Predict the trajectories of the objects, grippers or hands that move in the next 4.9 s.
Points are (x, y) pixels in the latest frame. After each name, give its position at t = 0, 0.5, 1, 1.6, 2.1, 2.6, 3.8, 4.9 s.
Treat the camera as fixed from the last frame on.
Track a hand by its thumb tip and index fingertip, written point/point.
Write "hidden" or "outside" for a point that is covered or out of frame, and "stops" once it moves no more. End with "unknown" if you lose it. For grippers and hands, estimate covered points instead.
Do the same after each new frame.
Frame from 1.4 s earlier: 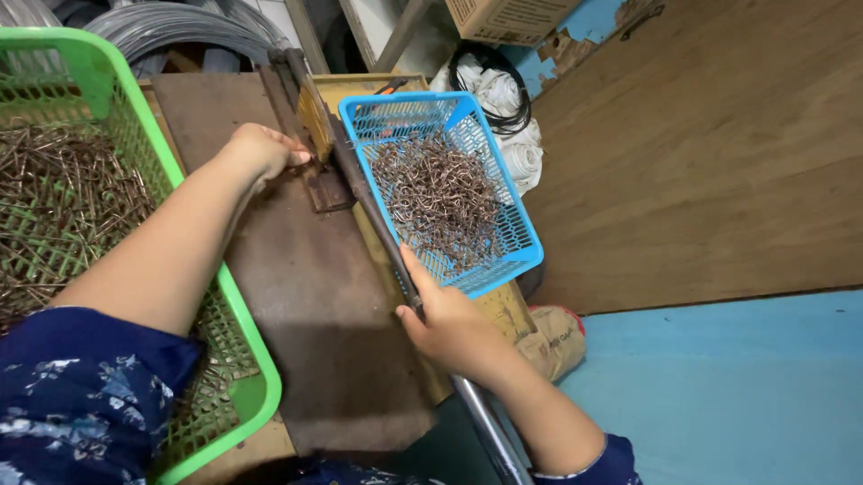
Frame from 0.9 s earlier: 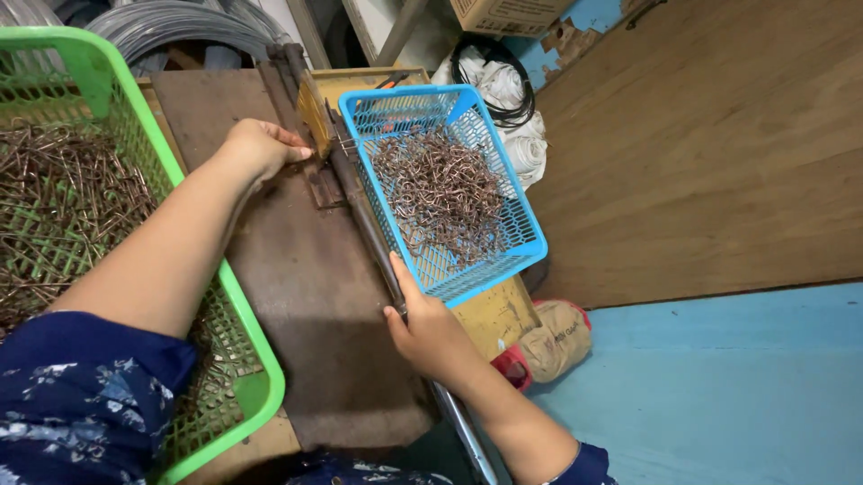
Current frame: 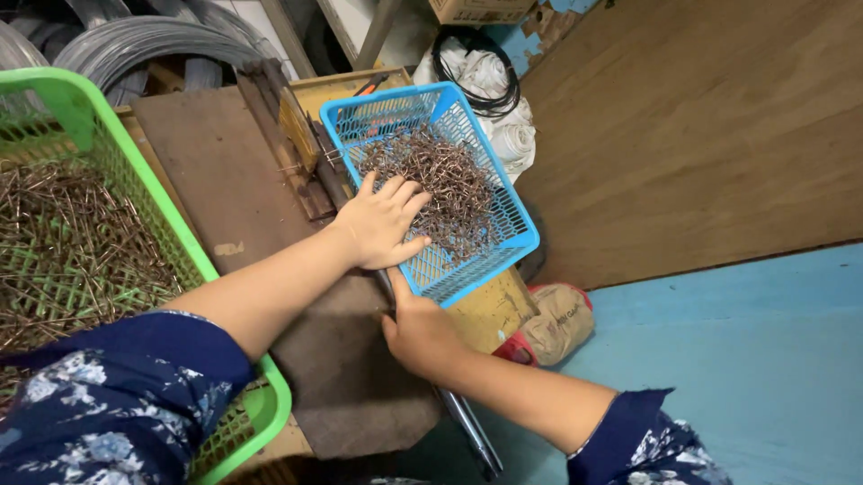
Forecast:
long metal lever handle: (391, 292) (379, 283) (378, 284) (382, 281) (376, 276) (396, 281) (388, 289) (407, 267)
small bunch of copper wire pieces: (307, 164) (307, 164) (307, 164) (300, 165) (295, 165) (295, 187) hidden hidden
left hand: (425, 242)/(422, 196) (416, 245)/(425, 203) (412, 242)/(422, 201) (350, 199)/(344, 174) (276, 166)/(280, 169) (283, 197)/(278, 187) (295, 158)/(284, 73) (84, 266)/(31, 238)
right hand: (386, 323)/(394, 267) (381, 309)/(386, 273) (385, 310)/(389, 279) (384, 314)/(398, 258) (380, 315)/(384, 260) (394, 316)/(389, 242) (386, 317)/(403, 261) (400, 296)/(418, 241)

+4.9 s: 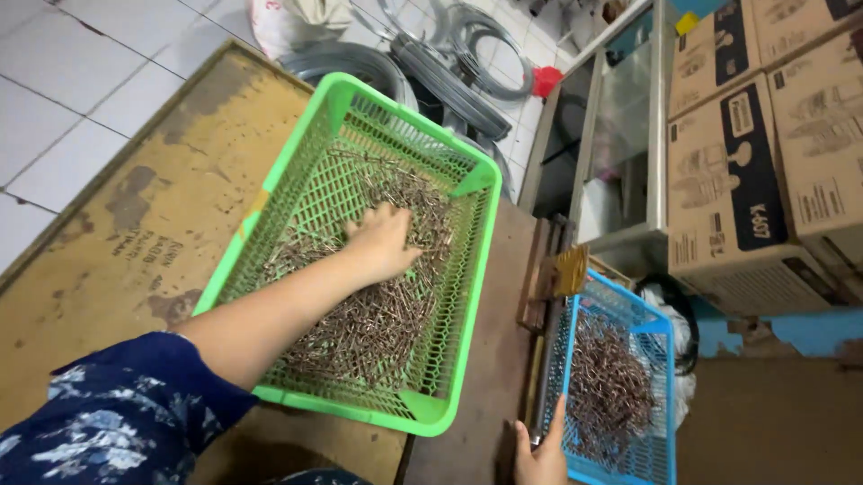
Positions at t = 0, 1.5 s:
left hand: (418, 253)/(406, 220) (391, 302)/(379, 252)
right hand: (521, 431)/(569, 403) (517, 427)/(551, 390)

